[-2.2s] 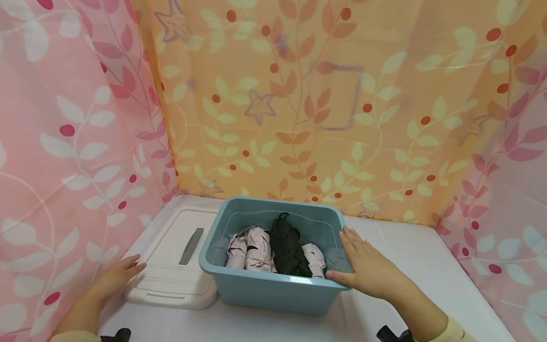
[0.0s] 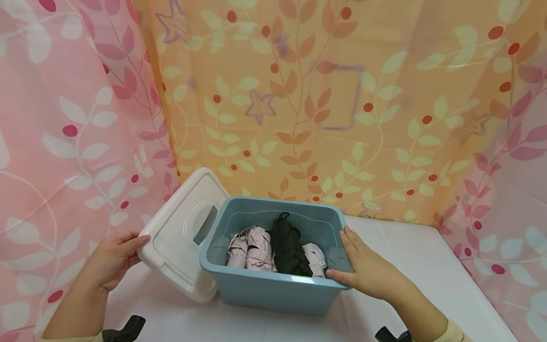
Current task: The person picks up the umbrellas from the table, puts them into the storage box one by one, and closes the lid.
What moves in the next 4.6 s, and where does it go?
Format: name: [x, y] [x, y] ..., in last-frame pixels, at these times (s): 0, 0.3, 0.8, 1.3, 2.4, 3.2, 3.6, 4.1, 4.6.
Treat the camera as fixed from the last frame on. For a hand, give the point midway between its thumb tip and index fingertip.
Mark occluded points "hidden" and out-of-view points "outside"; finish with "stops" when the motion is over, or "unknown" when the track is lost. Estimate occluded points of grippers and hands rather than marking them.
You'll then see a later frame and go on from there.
white plastic lid with gray handle: [190, 233] [187, 230] [181, 195] [173, 178] [251, 178] [281, 185] [284, 191] [289, 192] [297, 179]
left hand: [147, 237] [142, 232] [122, 212] [105, 189] [175, 179] [201, 187] [207, 190] [212, 178] [229, 207]

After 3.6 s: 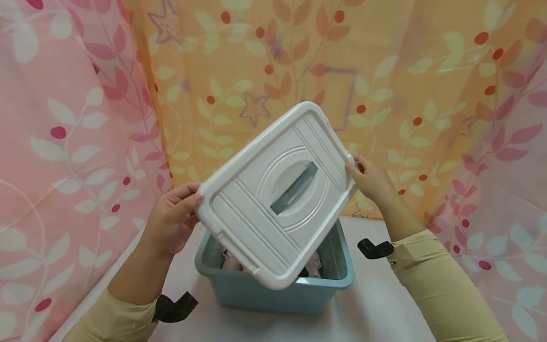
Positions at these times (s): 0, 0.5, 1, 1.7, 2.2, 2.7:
white plastic lid with gray handle: [280, 193] [285, 193] [292, 180] [282, 191] [278, 214] hidden
left hand: [204, 192] [210, 180] [226, 209] [214, 203] [209, 218] unknown
right hand: [347, 161] [354, 166] [362, 178] [348, 201] [343, 227] unknown

